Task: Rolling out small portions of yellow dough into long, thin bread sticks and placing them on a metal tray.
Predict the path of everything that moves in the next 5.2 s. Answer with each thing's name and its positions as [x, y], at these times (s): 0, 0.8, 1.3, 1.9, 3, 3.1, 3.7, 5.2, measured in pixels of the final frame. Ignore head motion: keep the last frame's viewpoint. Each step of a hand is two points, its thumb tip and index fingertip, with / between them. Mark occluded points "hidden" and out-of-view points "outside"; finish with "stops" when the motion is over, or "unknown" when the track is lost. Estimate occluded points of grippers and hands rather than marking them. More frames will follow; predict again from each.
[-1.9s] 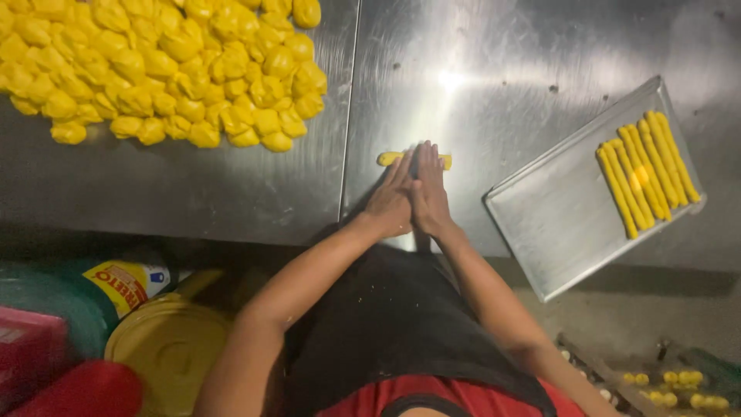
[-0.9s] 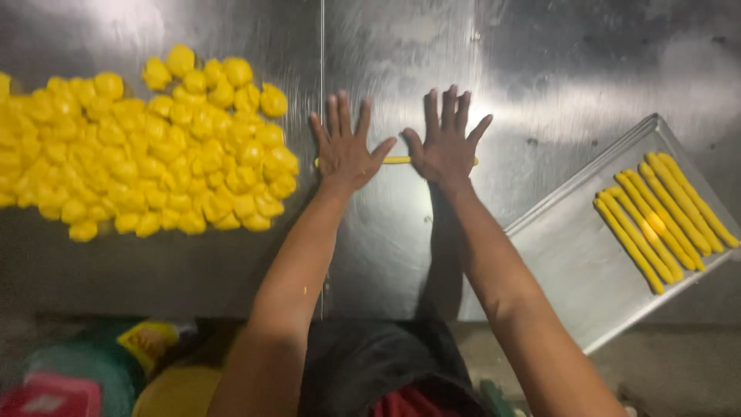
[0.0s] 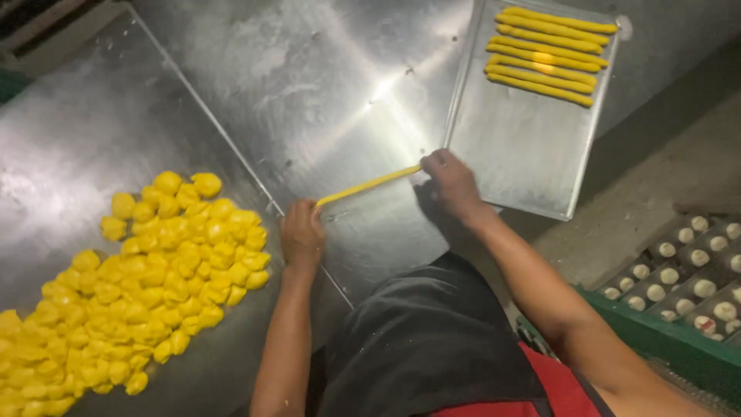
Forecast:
yellow dough piece: [370, 184] [525, 101] [530, 95] stops
yellow dough piece: hidden hidden hidden [218, 209] [339, 196] [340, 201] [345, 222] hidden
left hand: [317, 210]/[312, 204] [435, 101]/[437, 91] [355, 265]/[348, 261] [243, 382]/[239, 380] [273, 315]/[270, 312] [268, 318]/[265, 316] [279, 318]/[277, 313] [363, 184]/[315, 147]
right hand: [432, 181]/[426, 166] [600, 113]/[610, 101] [380, 153]/[366, 142] [204, 208]/[192, 203] [305, 203]/[326, 200] [298, 205]/[317, 201] [325, 229]/[320, 198] [311, 165]/[312, 127]

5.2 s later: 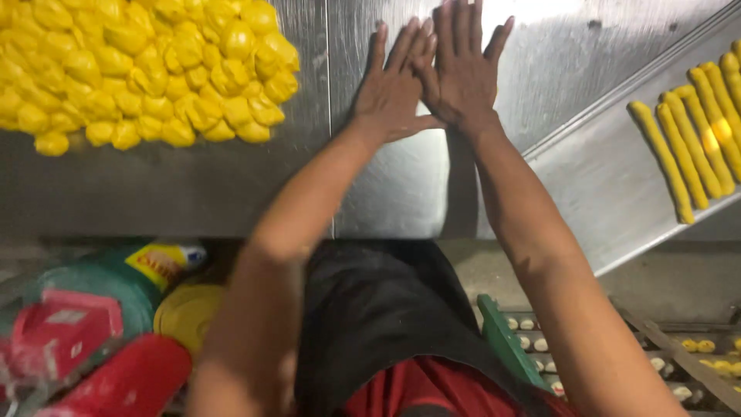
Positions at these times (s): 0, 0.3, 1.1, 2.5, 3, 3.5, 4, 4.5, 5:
yellow dough piece: hidden [428, 151] [408, 157] [682, 160] stops
yellow dough piece: hidden hidden hidden hidden hidden [239, 131] [374, 159] hidden hidden
left hand: [450, 125]/[432, 35] [423, 191]/[407, 144] [356, 169]/[350, 142] [526, 180]/[504, 166] [464, 204]/[451, 180] [245, 236]/[235, 223] [222, 209]/[212, 195] [269, 219]/[262, 205] [273, 218]/[267, 202]
right hand: [414, 57]/[448, 5] [424, 193]/[456, 149] [440, 208]/[459, 176] [634, 271]/[600, 253] [614, 209]/[642, 196] [244, 149]/[230, 130] [390, 168]/[376, 155] [377, 97]/[393, 103] [370, 121]/[390, 100]

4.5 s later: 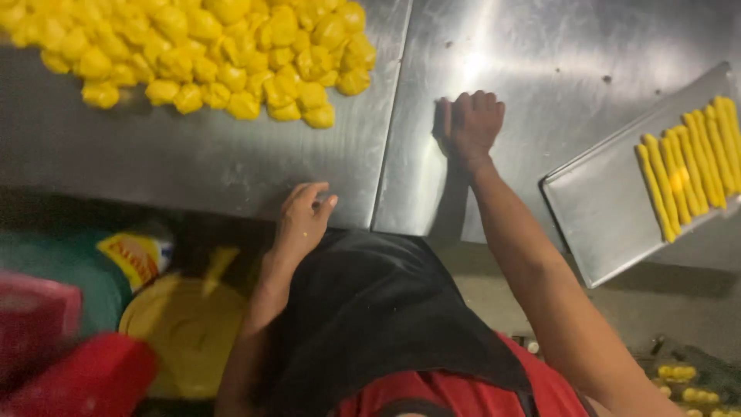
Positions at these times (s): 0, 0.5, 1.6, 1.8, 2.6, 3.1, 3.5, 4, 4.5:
yellow dough piece: hidden hidden [469, 166] [475, 140] [482, 132] [473, 160] [466, 176] [664, 203] [677, 202]
left hand: [333, 198]/[325, 186] [334, 198]/[327, 184] [451, 221]/[458, 193] [486, 179]/[489, 122] [489, 141]/[490, 94] [435, 186]/[425, 137] [423, 157]/[425, 149] [637, 156]/[644, 156] [651, 142]/[659, 145]
right hand: [446, 103]/[459, 111] [436, 123]/[454, 109] [453, 205]/[467, 166] [462, 141]/[488, 109] [499, 133]/[541, 112] [480, 192]/[523, 165] [514, 217]/[523, 202] [684, 246]/[699, 246] [690, 258]/[702, 257]

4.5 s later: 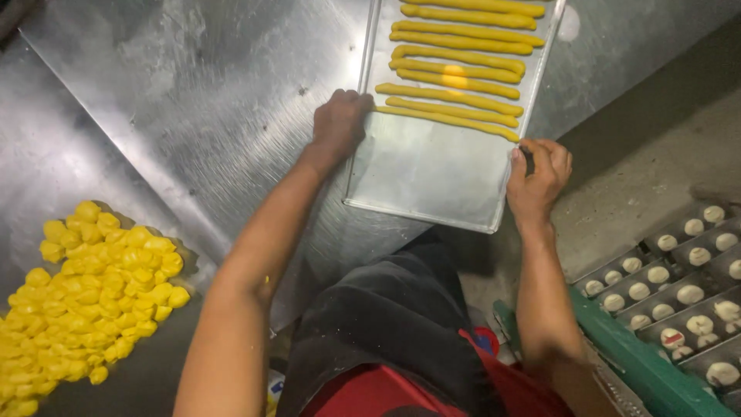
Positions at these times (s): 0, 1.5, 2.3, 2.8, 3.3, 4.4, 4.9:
yellow dough piece: hidden [204, 274] [259, 240] [239, 262] hidden hidden [271, 249]
left hand: [356, 115]/[367, 109] [149, 370]/[146, 365] [253, 242]/[243, 239] [195, 336]/[190, 329] [178, 363]/[177, 358] [180, 364]/[181, 354] [172, 369]/[174, 360]
right hand: [514, 154]/[522, 144] [205, 277]/[203, 267] [274, 237]/[274, 228] [210, 244]/[208, 216] [221, 237]/[239, 235] [230, 242]/[248, 238] [236, 249]/[236, 206]

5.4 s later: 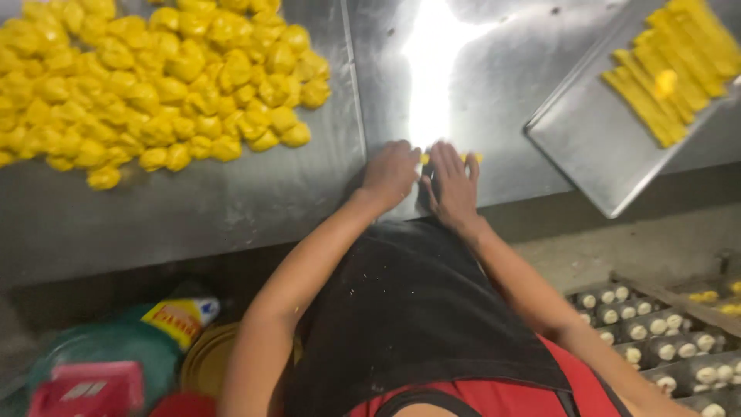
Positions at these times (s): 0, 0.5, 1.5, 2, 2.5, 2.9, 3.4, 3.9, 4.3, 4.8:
metal tray: [634, 93] [634, 93] [634, 93] [634, 93] [634, 93] [634, 93] [634, 93] [652, 82] stops
yellow dough piece: [438, 159] [438, 142] [446, 136] [436, 111] [427, 161] [585, 152] [633, 116] [644, 96] stops
left hand: [420, 172]/[419, 153] [432, 161]/[426, 136] [447, 156]/[440, 122] [429, 109]/[397, 67] [462, 178]/[468, 145] [559, 135]/[559, 131] [612, 73]/[619, 75] [549, 128]/[534, 127] [475, 145]/[464, 135] [299, 212]/[297, 206]
right hand: [423, 180]/[441, 144] [454, 156]/[458, 129] [457, 144]/[477, 108] [459, 93]/[493, 53] [483, 179]/[486, 163] [642, 179]/[648, 172] [677, 158]/[694, 150] [671, 185]/[635, 175] [611, 125]/[635, 108] [303, 117]/[292, 100]

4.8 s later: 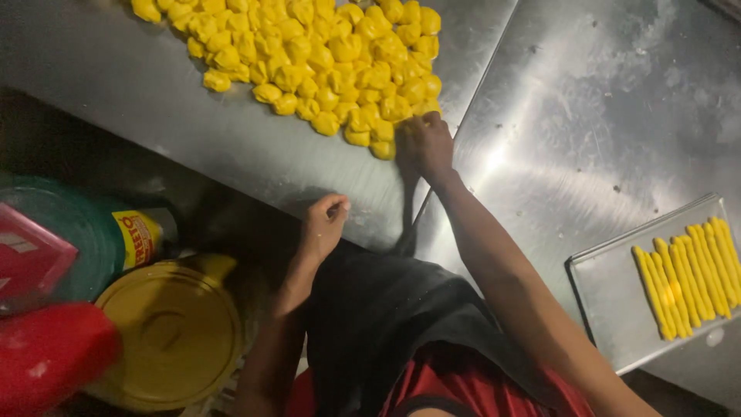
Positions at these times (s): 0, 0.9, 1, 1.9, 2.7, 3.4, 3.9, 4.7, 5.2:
yellow dough piece: [421, 120] [491, 219] [491, 222] [489, 257] [497, 239] [503, 218] [505, 211] [480, 251] [592, 304]
left hand: [349, 205]/[348, 200] [430, 223]/[427, 215] [439, 221]/[436, 211] [414, 214]/[412, 204] [478, 247]/[479, 237] [522, 249]/[529, 198] [539, 198]/[546, 162] [479, 255]/[495, 233] [602, 283]/[603, 278]
right hand: [406, 136]/[408, 119] [497, 182]/[512, 179] [505, 182]/[512, 185] [461, 260]/[497, 241] [507, 253]/[518, 233] [530, 213]/[553, 189] [544, 202]/[573, 188] [516, 275]/[526, 268] [645, 359]/[659, 349]

